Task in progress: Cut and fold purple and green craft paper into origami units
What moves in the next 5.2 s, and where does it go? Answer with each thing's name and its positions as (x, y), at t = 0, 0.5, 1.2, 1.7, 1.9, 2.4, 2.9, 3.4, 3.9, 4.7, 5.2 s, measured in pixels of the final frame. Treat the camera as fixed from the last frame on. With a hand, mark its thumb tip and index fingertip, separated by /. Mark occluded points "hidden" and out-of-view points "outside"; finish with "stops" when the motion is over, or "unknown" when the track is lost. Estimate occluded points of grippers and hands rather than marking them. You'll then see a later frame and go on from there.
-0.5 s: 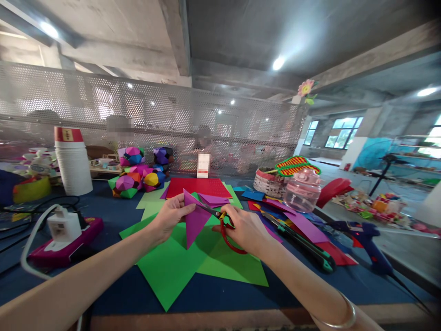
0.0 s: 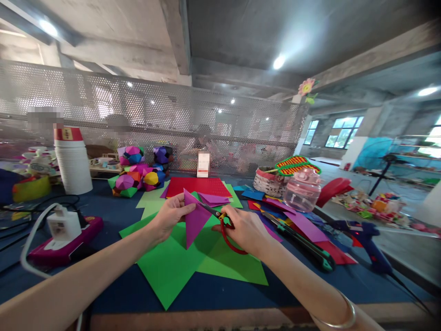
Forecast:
folded purple paper triangle: (196, 219) (196, 219) (197, 222) (196, 222) (197, 222) (196, 222) (198, 224) (198, 225) (199, 226) (200, 229) (203, 235)
left hand: (202, 205)/(197, 203) (203, 206)/(198, 204) (205, 210)/(203, 205) (206, 209)/(203, 204) (206, 210)/(203, 205) (206, 211)/(203, 203) (207, 211)/(203, 205) (206, 210)/(203, 206) (208, 211)/(203, 209) (204, 208)/(200, 211) (203, 215)/(201, 215)

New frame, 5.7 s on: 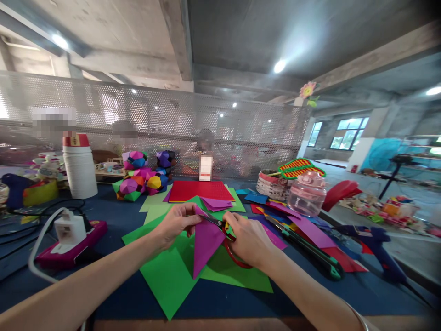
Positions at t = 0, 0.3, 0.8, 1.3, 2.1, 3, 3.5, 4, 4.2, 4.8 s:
folded purple paper triangle: (206, 240) (206, 240) (208, 241) (208, 241) (208, 242) (212, 248) stops

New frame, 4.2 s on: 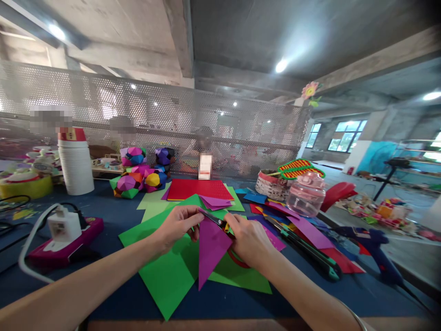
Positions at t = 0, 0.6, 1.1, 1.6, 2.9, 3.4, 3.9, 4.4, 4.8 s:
folded purple paper triangle: (212, 246) (214, 246) (212, 248) (212, 242) (208, 208) (202, 204) (204, 199) (213, 214) (222, 201)
scissors with red and yellow handles: (228, 229) (228, 229) (228, 227) (229, 226) (231, 218) (228, 227) stops
left hand: (210, 215)/(207, 223) (211, 214)/(205, 225) (208, 214)/(207, 223) (209, 215)/(204, 221) (200, 209)/(199, 202) (198, 213)/(194, 205) (199, 207)/(190, 209) (207, 217)/(198, 220) (203, 213)/(195, 224)
right hand: (225, 232)/(225, 226) (224, 231)/(225, 229) (225, 235)/(223, 224) (230, 234)/(227, 223) (229, 218)/(230, 208) (227, 220)/(224, 216) (205, 263)/(191, 253) (217, 217)/(222, 228) (229, 204)/(229, 211)

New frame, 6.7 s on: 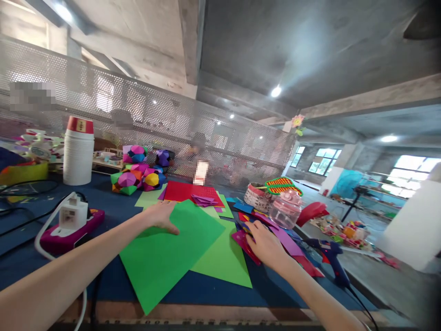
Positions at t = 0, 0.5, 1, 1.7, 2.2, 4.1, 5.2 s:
scissors with red and yellow handles: (248, 231) (252, 240) stops
bright green paper sheet: (170, 249) (169, 248) (178, 242) (208, 190) (201, 235) (193, 257) (190, 255)
right hand: (248, 234)/(244, 225) (194, 236)/(198, 209) (207, 223)/(207, 212) (236, 197)/(235, 193) (234, 230)/(231, 220) (240, 245)/(240, 252) (210, 264)/(205, 238)

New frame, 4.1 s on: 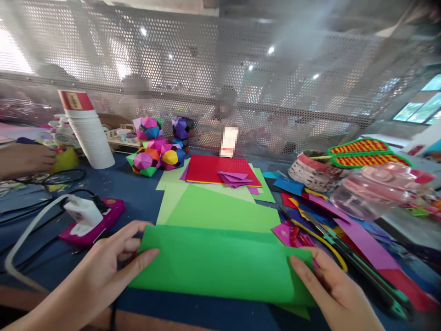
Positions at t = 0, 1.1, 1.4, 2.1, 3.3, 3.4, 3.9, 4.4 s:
bright green paper sheet: (222, 263) (218, 255) (217, 255) (222, 263) (225, 241) (229, 226) (221, 212) (226, 213)
left hand: (153, 248)/(154, 230) (194, 316)/(225, 265) (192, 315)/(223, 265) (205, 295)/(224, 268) (197, 221)/(184, 217) (200, 212)/(190, 214) (190, 193)/(181, 191) (188, 189)/(185, 194)
right hand: (292, 262)/(290, 266) (245, 279)/(236, 241) (241, 278)/(233, 242) (237, 259)/(242, 238) (253, 233)/(256, 227) (263, 220)/(266, 223) (263, 213)/(265, 216) (265, 210)/(268, 208)

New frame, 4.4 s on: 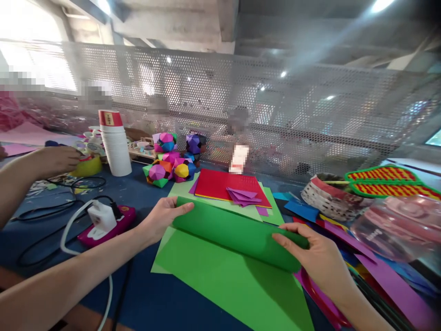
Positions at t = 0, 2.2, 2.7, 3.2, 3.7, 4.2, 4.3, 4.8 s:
bright green paper sheet: (233, 233) (230, 236) (221, 262) (217, 269) (220, 272) (222, 272) (223, 272) (226, 273)
left hand: (197, 204)/(193, 209) (194, 200)/(191, 207) (186, 229)/(179, 235) (179, 238)/(170, 234) (179, 253)/(215, 263) (233, 328)/(238, 265) outside/(239, 270) outside/(245, 274)

